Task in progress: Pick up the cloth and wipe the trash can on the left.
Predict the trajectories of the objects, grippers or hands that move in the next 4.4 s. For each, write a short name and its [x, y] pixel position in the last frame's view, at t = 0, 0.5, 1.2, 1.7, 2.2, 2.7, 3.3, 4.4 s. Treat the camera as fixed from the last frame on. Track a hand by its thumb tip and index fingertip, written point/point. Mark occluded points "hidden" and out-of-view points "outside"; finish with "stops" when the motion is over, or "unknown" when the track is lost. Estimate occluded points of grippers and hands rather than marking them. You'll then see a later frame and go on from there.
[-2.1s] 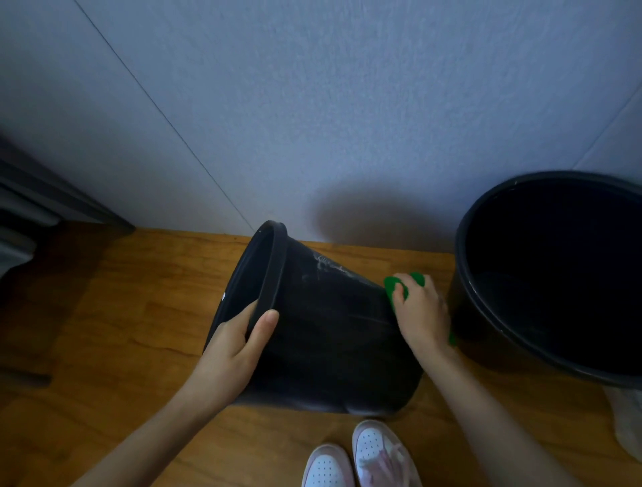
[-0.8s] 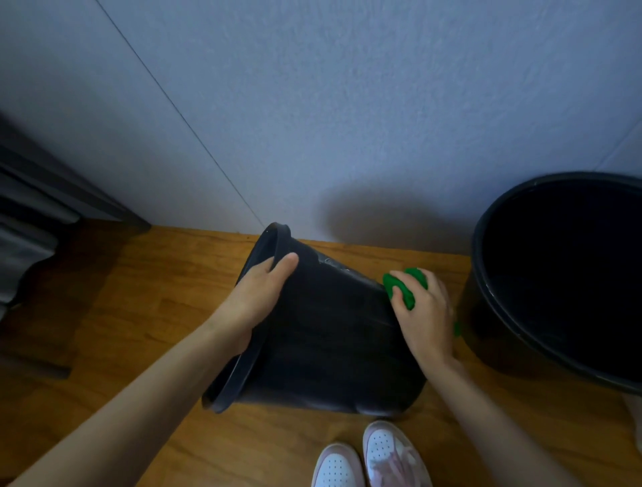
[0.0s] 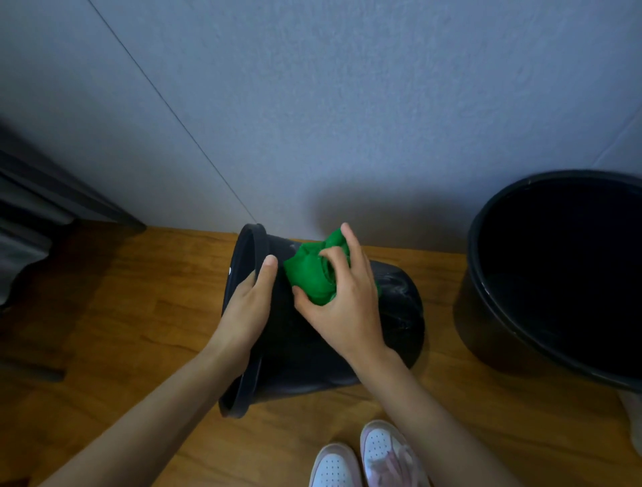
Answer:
green cloth: [317, 269] [395, 266] [409, 277] [405, 267] [403, 269] [363, 293] [369, 305] [301, 290]
left hand: [273, 249]/[293, 257] [259, 260]/[279, 273] [251, 262]/[269, 274] [255, 263]/[277, 276] [258, 263]/[277, 276] [267, 264]/[291, 279] [271, 264]/[289, 260] [269, 266]/[290, 274]
right hand: [293, 287]/[317, 262] [385, 276]/[404, 247] [396, 287]/[416, 263] [428, 236]/[409, 238] [383, 262]/[410, 243] [365, 284]/[357, 254] [343, 318]/[373, 265] [277, 306]/[298, 256]

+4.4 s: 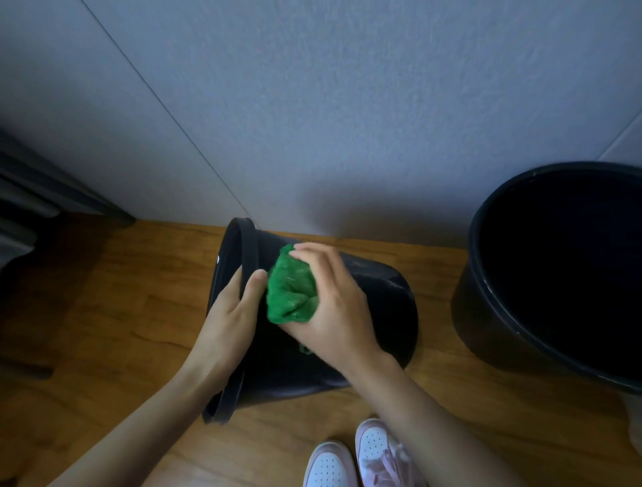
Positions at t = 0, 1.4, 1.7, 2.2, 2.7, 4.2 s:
black plastic trash can: [306, 321] [289, 334] [309, 324] [318, 331] [313, 329] [324, 325]
green cloth: [293, 287] [395, 297] [377, 296] [333, 284] [373, 278] [404, 262]
left hand: [259, 262]/[282, 270] [274, 262]/[280, 263] [274, 283]/[291, 268] [250, 274]/[273, 294] [253, 281]/[277, 298] [281, 283]/[296, 300]
right hand: [268, 305]/[290, 251] [383, 298]/[399, 272] [357, 308]/[387, 269] [321, 301]/[335, 255] [357, 291]/[382, 256] [395, 264]/[409, 254]

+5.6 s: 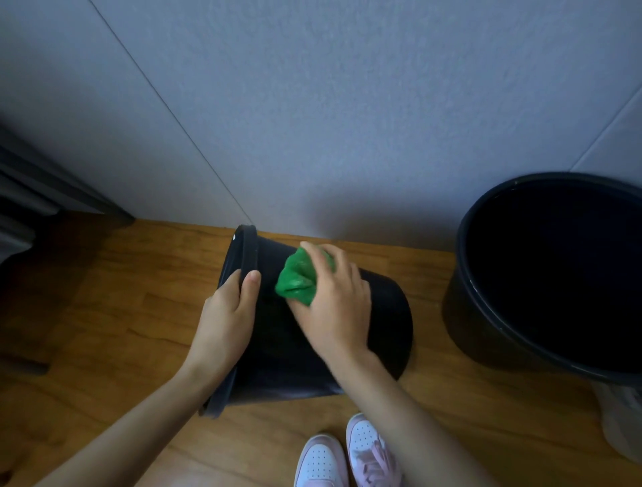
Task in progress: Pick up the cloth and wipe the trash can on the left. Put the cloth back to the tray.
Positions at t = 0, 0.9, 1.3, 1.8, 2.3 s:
black plastic trash can: [304, 321] [274, 288] [281, 282] [304, 300] [309, 335]
green cloth: [300, 276] [407, 334] [418, 332] [508, 318] outside
left hand: [253, 263]/[254, 295] [307, 282]/[302, 261] [346, 290]/[343, 274] [406, 316]/[381, 273] outside
right hand: [285, 289]/[305, 241] [414, 308]/[415, 309] [435, 299]/[416, 300] [559, 274]/[506, 268] outside

